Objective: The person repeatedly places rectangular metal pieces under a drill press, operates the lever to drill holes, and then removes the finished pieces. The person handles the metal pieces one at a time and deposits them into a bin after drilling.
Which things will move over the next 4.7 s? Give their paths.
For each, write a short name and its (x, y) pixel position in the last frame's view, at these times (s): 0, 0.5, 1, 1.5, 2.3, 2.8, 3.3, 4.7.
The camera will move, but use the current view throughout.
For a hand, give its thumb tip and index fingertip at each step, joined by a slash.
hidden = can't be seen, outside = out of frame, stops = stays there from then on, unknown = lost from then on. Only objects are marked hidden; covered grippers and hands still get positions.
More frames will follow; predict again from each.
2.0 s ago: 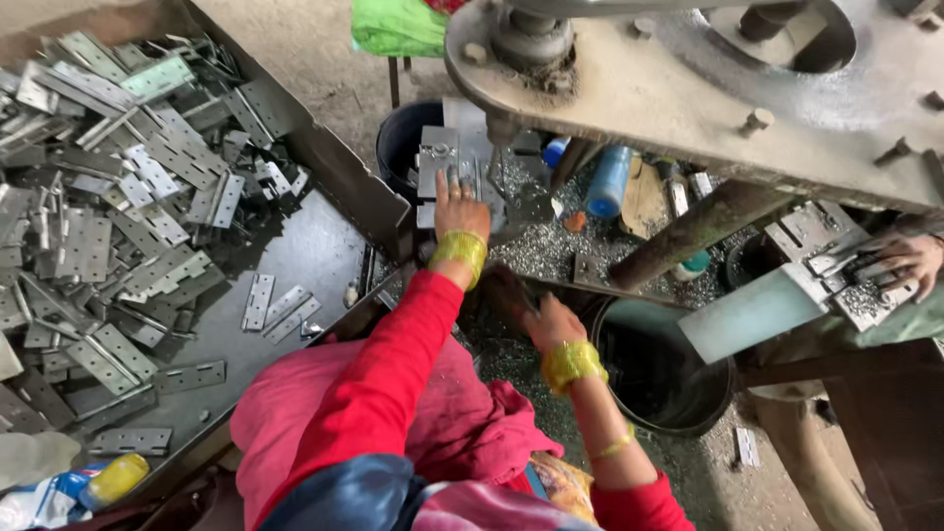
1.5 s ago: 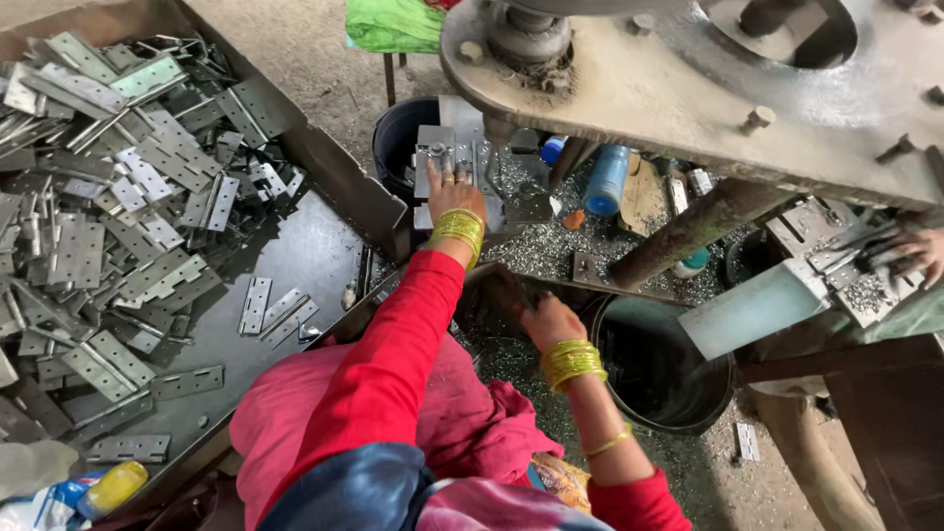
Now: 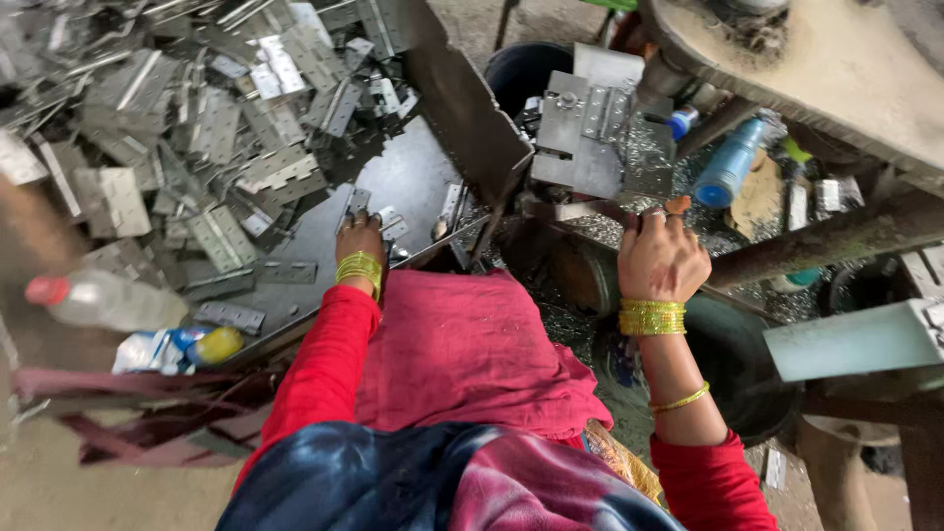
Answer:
bent metal drill press lever: (602, 209) (605, 209) (602, 214) hidden hidden (593, 229) (585, 235) (585, 251)
steel hinge with holes: (356, 205) (346, 196) (383, 189) (615, 237) (589, 254) (584, 164) (581, 153) (585, 135)
left hand: (388, 239)/(375, 216) (354, 199)/(350, 197) (391, 201)/(385, 194) (593, 247)/(599, 227) (549, 239)/(558, 229) (563, 159)/(553, 140) (565, 183)/(559, 166) (579, 172)/(564, 157)
right hand: (632, 215)/(646, 225) (642, 221)/(652, 225) (619, 231)/(636, 228) (590, 280)/(627, 243) (607, 265)/(630, 240) (589, 258)/(617, 252) (578, 260)/(605, 242) (577, 274)/(605, 271)

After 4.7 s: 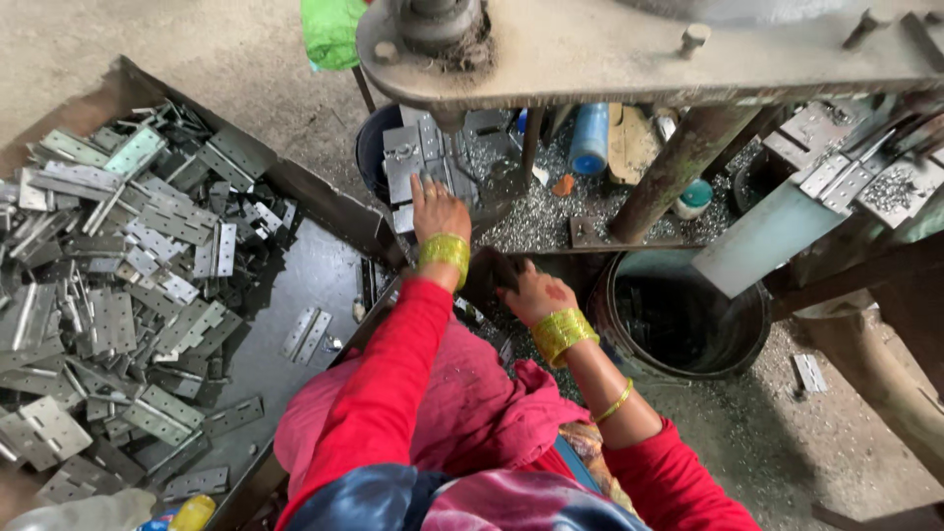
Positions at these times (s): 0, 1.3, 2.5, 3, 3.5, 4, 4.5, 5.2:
bent metal drill press lever: (499, 267) (500, 269) (510, 278) (511, 275) (514, 276) (514, 274) (507, 264) (516, 278)
right hand: (500, 291)/(527, 275) (501, 292)/(529, 273) (516, 302)/(534, 295) (522, 307)/(540, 297) (521, 308)/(541, 303) (523, 308)/(539, 299) (514, 286)/(538, 279) (524, 317)/(542, 309)

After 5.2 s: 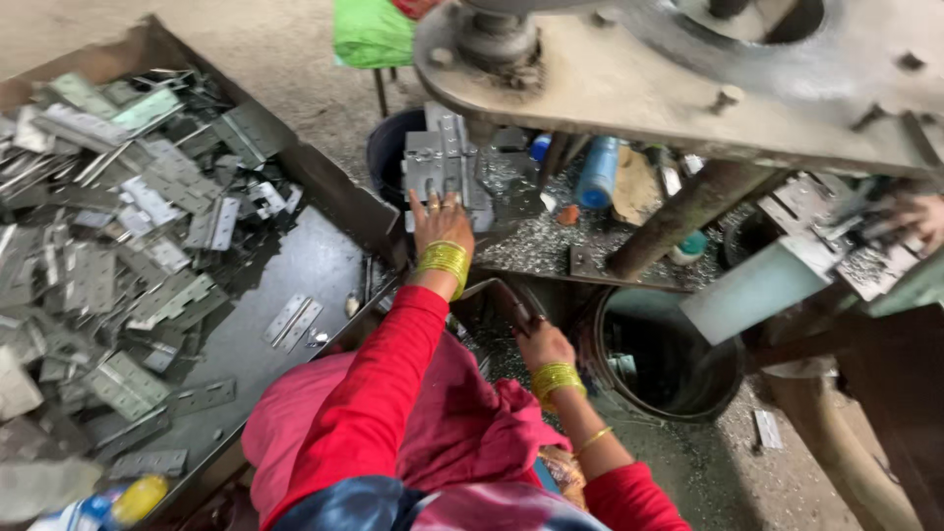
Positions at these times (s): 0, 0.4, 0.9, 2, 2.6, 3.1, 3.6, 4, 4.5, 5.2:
bent metal drill press lever: (509, 298) (507, 297) (505, 292) (502, 285) (506, 292) (507, 292) (507, 289) (506, 293) (509, 303) (497, 268)
steel hinge with holes: (456, 173) (456, 166) (459, 168) (457, 168) (457, 169) (455, 161) (453, 160) (454, 162) (455, 161) (460, 206)
left hand: (462, 213)/(455, 194) (460, 211)/(455, 194) (458, 210)/(451, 194) (461, 209)/(451, 193) (458, 210)/(449, 194) (463, 197)/(454, 182) (459, 198)/(455, 184) (458, 198)/(453, 182) (460, 199)/(454, 187) (469, 234)/(467, 204)
right hand: (512, 338)/(529, 332) (511, 325)/(526, 307) (513, 314)/(535, 308) (509, 310)/(533, 303) (509, 318)/(522, 297) (512, 319)/(532, 315) (509, 319)/(529, 318) (516, 322)/(533, 315) (513, 334)/(533, 328) (503, 287)/(525, 284)

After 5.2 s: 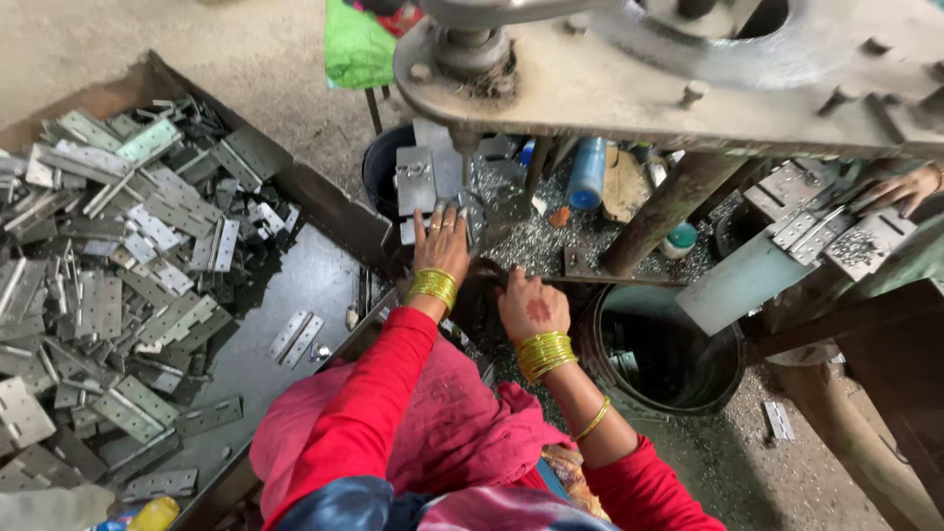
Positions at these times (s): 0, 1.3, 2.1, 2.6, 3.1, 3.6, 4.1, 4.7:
bent metal drill press lever: (491, 271) (492, 274) (494, 273) (493, 272) (496, 281) (501, 289) (502, 283) (510, 305)
steel hinge with holes: (453, 214) (453, 223) (452, 217) (452, 214) (447, 192) stops
left hand: (463, 240)/(460, 212) (481, 244)/(454, 231) (467, 241)/(458, 223) (464, 240)/(457, 223) (470, 216)/(449, 195) (463, 213)/(443, 194) (466, 210)/(450, 198) (459, 219)/(451, 207)
right hand: (498, 290)/(520, 285) (497, 293)/(517, 285) (504, 298)/(522, 285) (508, 303)/(524, 289) (508, 310)/(529, 292) (511, 316)/(532, 313) (516, 315)/(533, 310) (516, 333)/(532, 328)

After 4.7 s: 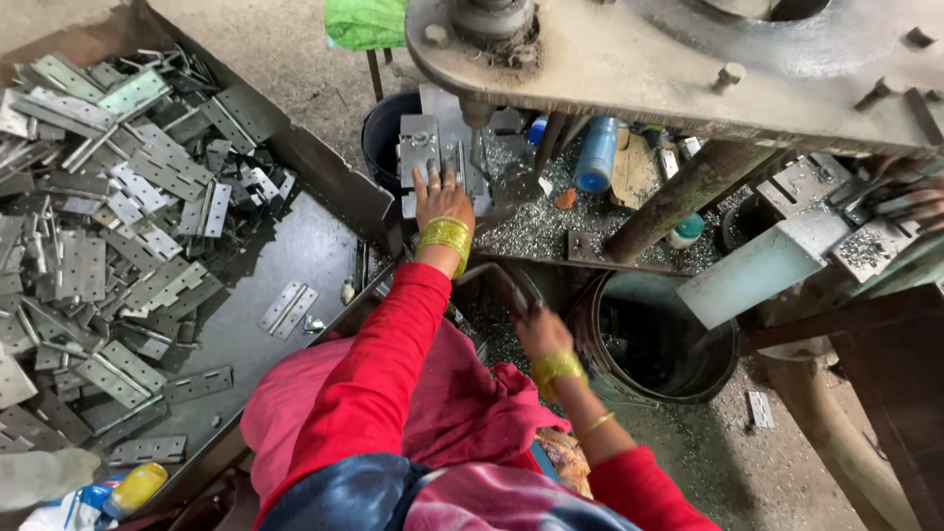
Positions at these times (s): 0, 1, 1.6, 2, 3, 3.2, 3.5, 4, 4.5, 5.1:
bent metal drill press lever: (509, 286) (514, 292) (514, 259) (495, 227) (495, 226) (491, 226) (482, 231) (489, 232) (511, 285) (512, 277)
steel hinge with holes: (454, 159) (454, 138) (455, 142) (455, 142) (455, 142) (455, 142) (455, 142) (455, 142) (453, 127) (452, 113)
steel hinge with holes: (288, 310) (288, 310) (288, 310) (291, 294) (265, 313) (298, 305) (431, 190) (454, 180) (455, 171) (453, 157)
left hand: (462, 195)/(454, 182) (469, 178)/(457, 164) (371, 281)/(377, 266) (320, 307)/(286, 297) (270, 318)/(259, 304) (307, 301)/(306, 299) (435, 205)/(430, 185) (464, 202)/(455, 189) stops
right hand: (513, 315)/(529, 311) (521, 324)/(535, 318) (535, 294)/(556, 280) (518, 232)/(538, 230) (521, 236)/(546, 208) (519, 237)/(529, 236) (508, 240)/(516, 239) (506, 249)/(515, 247) (521, 311)/(535, 304) (519, 306)/(534, 302)

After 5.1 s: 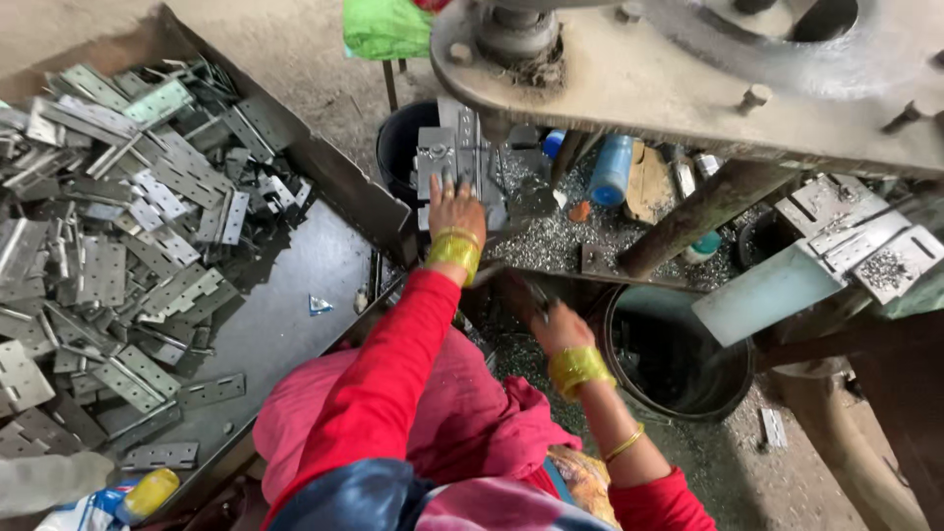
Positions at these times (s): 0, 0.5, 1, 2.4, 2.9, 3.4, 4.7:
bent metal drill press lever: (524, 289) (526, 291) (521, 294) (515, 282) (516, 286) (514, 286) (503, 265)
steel hinge with holes: (469, 170) (472, 164) (471, 159) (470, 160) (471, 161) (473, 171) (470, 205)
left hand: (479, 212)/(471, 200) (475, 202)/(468, 184) (474, 192)/(470, 172) (470, 195)/(465, 181) (472, 202)/(465, 185) (480, 217)/(466, 187) (478, 232)/(470, 211)
right hand: (531, 319)/(545, 315) (526, 325)/(540, 318) (530, 331)/(542, 323) (521, 307)/(544, 303) (525, 309)/(547, 307) (519, 305)/(544, 302) (506, 288)/(534, 278)

